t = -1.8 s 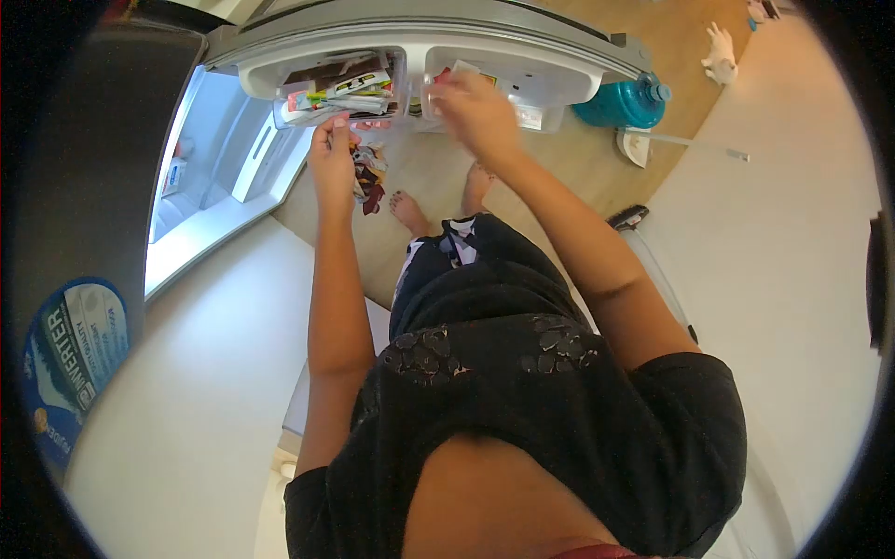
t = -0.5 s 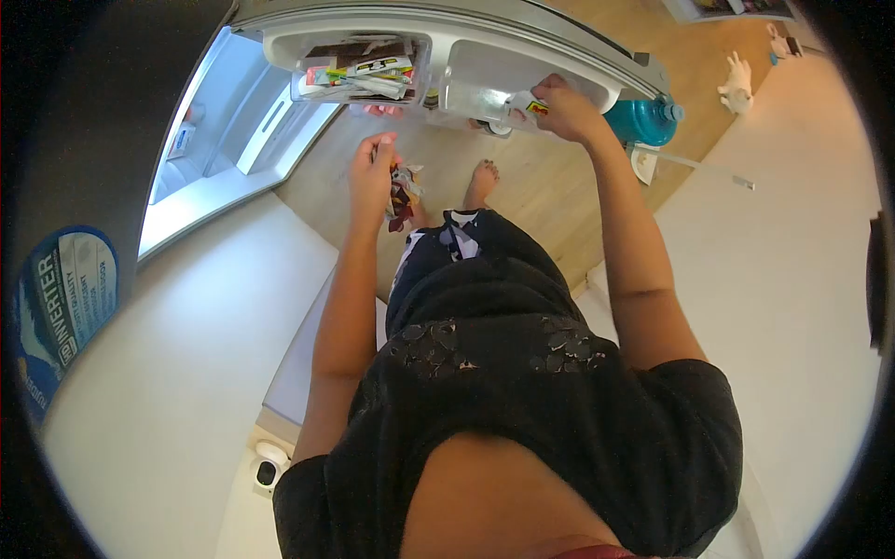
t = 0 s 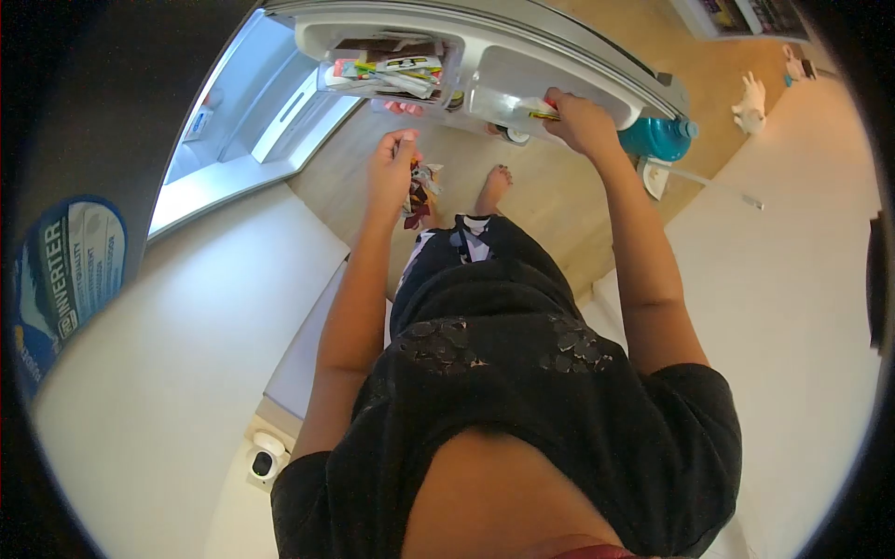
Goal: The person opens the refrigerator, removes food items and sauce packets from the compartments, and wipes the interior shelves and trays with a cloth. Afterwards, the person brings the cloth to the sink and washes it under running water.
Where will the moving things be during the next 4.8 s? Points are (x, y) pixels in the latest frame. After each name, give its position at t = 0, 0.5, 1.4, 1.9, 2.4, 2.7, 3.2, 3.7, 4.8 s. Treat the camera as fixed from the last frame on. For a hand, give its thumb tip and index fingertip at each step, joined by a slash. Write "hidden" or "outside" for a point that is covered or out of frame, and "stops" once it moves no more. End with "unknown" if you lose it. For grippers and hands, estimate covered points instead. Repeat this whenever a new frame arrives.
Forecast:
yellow and patterned cleaning cloth: (421, 193) (397, 145) (544, 179) (568, 98) (566, 109) (521, 98) (522, 102) (540, 114) (508, 90)
small bunch of red and white sauce packets: (545, 110) (361, 46) (388, 49) stops
left hand: (409, 135)/(417, 135) (372, 91)/(379, 97) (510, 119)/(510, 110) (483, 120)/(476, 112) (484, 112)/(476, 111) (485, 109)/(476, 107) (484, 112)/(475, 110) (483, 111)/(475, 111) (471, 118)/(459, 117)
right hand: (546, 127)/(547, 105) (381, 59)/(371, 38) (551, 185)/(561, 154) (570, 108)/(575, 104) (569, 114)/(580, 106) (548, 107)/(544, 95) (547, 98)/(535, 79) (554, 128)/(556, 130) (534, 114)/(510, 100)

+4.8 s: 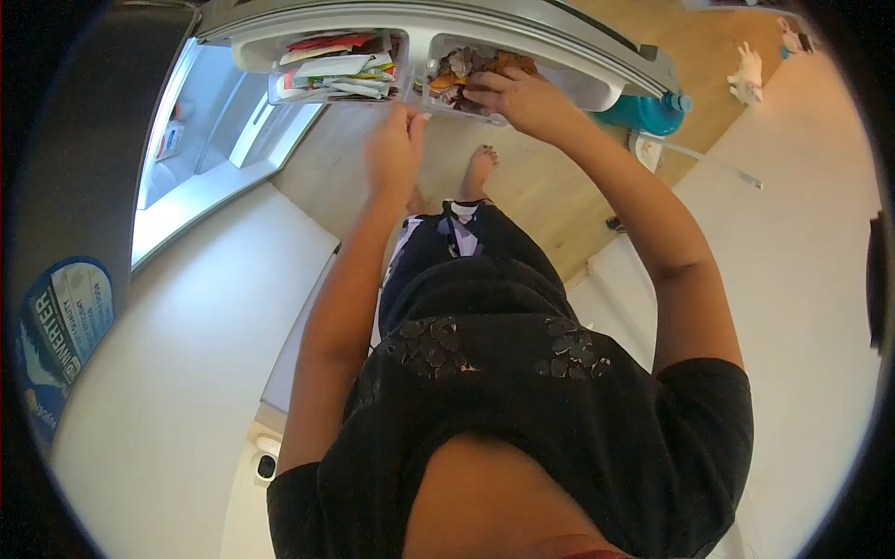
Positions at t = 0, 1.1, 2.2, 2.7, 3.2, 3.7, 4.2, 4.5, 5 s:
yellow and patterned cleaning cloth: (473, 75) (539, 113) (633, 200) (482, 85) (485, 93) (518, 91) (464, 80) (508, 103) (527, 129)
left hand: (425, 116)/(414, 115) (422, 84)/(434, 92) (431, 79)/(435, 89) (420, 79)/(433, 86) (421, 76)/(438, 87) (423, 74)/(439, 84) (421, 75)/(438, 81) (421, 78)/(436, 92) (414, 86)/(431, 99)
right hand: (497, 104)/(468, 91) (533, 131)/(531, 120) (639, 194)/(632, 185) (575, 109)/(558, 85) (501, 103)/(490, 69) (513, 106)/(517, 71) (466, 110)/(435, 102) (518, 132)/(494, 126) (537, 155)/(533, 142)

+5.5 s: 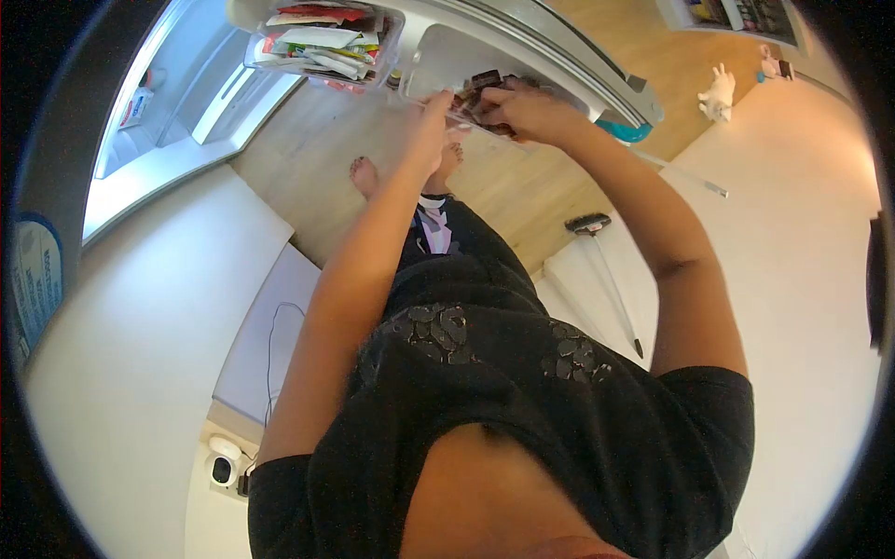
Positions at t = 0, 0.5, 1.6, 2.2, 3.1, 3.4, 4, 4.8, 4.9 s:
yellow and patterned cleaning cloth: (484, 102) (511, 107) (529, 100) (549, 176) (501, 130) (430, 90) (417, 79) (506, 81) (481, 79)
left hand: (444, 90)/(448, 100) (443, 88)/(448, 90) (444, 65)/(443, 74) (440, 68)/(442, 86) (465, 104)/(464, 95) (468, 90)/(466, 79) (474, 84)/(467, 71) (475, 95)/(470, 86) (474, 93)/(468, 85)
right hand: (514, 128)/(490, 121) (523, 131)/(512, 123) (538, 133)/(531, 118) (559, 179)/(555, 164) (539, 144)/(533, 123) (482, 103)/(476, 86) (457, 83)/(454, 62) (525, 99)/(521, 79) (512, 95)/(505, 75)

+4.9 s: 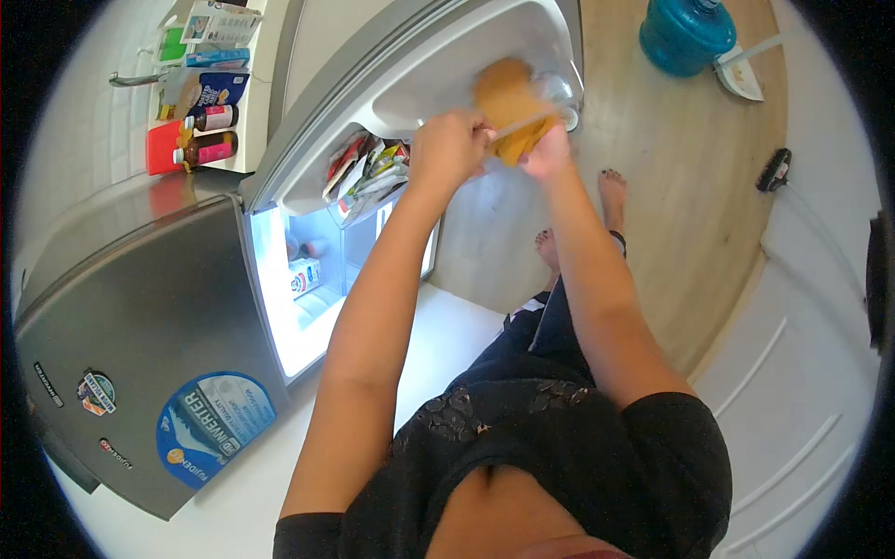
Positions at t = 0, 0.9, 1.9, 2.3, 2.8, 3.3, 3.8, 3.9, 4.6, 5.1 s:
yellow and patterned cleaning cloth: (512, 109) (459, 104) (427, 85) (508, 38) (605, 96) (591, 109) (525, 67) (542, 58) (578, 82) (593, 16)
left hand: (492, 136)/(485, 132) (484, 132)/(485, 128) (367, 21)/(369, 25) (366, 23)/(364, 21) (376, 34)/(374, 37) (371, 43)/(371, 56) (375, 44)/(373, 60) (375, 43)/(373, 59) (372, 33)/(367, 48) (371, 26)/(370, 36)
right hand: (554, 97)/(524, 87) (487, 103)/(464, 107) (441, 103)/(422, 102) (510, 75)/(499, 65) (574, 119)/(580, 114) (601, 117)/(582, 107) (571, 87)/(534, 59) (589, 78)/(558, 47) (598, 92)/(579, 73) (593, 21)/(603, 9)

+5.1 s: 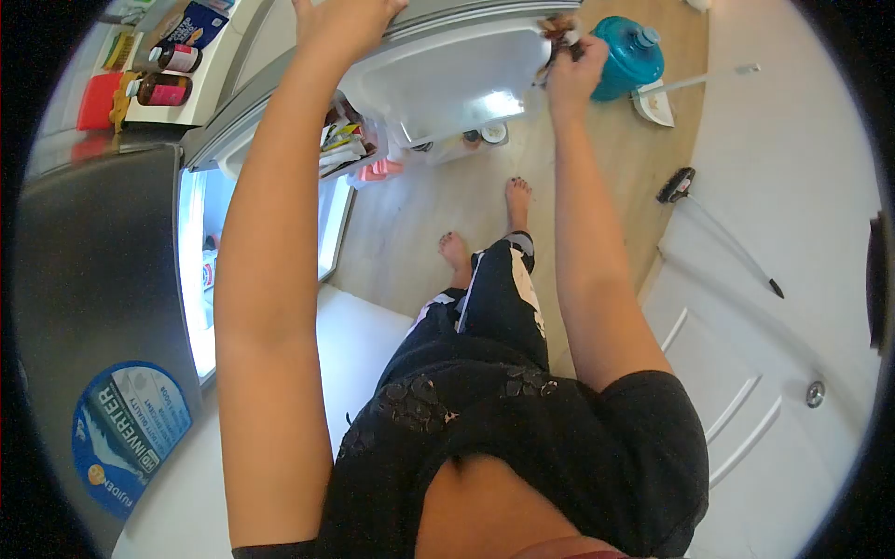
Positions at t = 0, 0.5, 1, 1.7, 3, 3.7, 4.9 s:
yellow and patterned cleaning cloth: (561, 41) (556, 45) (434, 144) (423, 126) (655, 188) outside outside
left hand: outside/(383, 9) outside/(381, 7) (405, 2)/(391, 13) (410, 10)/(396, 16) (516, 122)/(513, 89) outside unknown
right hand: (560, 44)/(571, 37) (547, 45)/(562, 41) (451, 122)/(447, 118) (439, 105)/(419, 103) (675, 182)/(665, 169) outside unknown

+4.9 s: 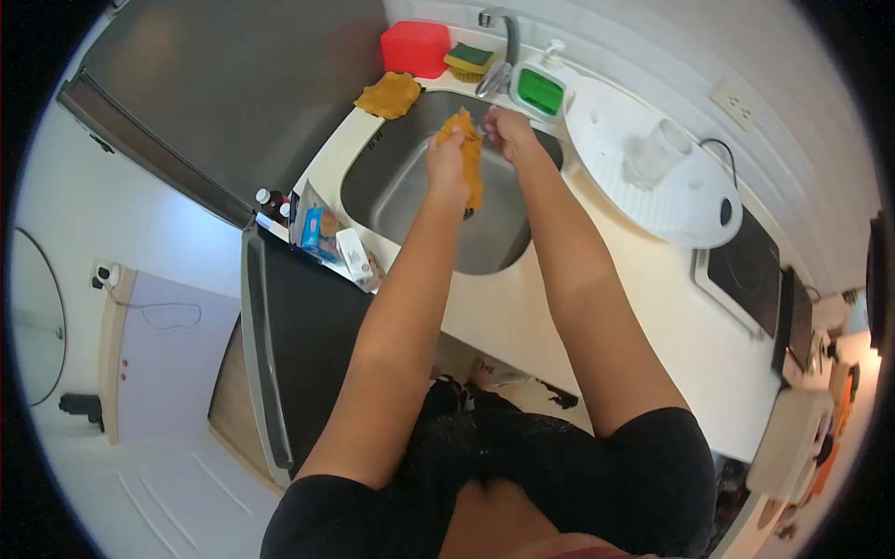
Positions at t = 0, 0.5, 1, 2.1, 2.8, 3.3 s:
yellow and patterned cleaning cloth: (463, 154) (473, 141) (475, 140) (468, 129) (472, 127) (483, 142)
left hand: (461, 128)/(454, 127) (468, 112)/(463, 116) (468, 106)/(465, 105) (451, 112)/(467, 120) (488, 104)/(476, 101) (491, 110)/(485, 114)
right hand: (486, 106)/(481, 112) (485, 80)/(483, 82) (462, 96)/(459, 96) (460, 110)/(467, 117) (500, 82)/(499, 81) (529, 64)/(525, 52)

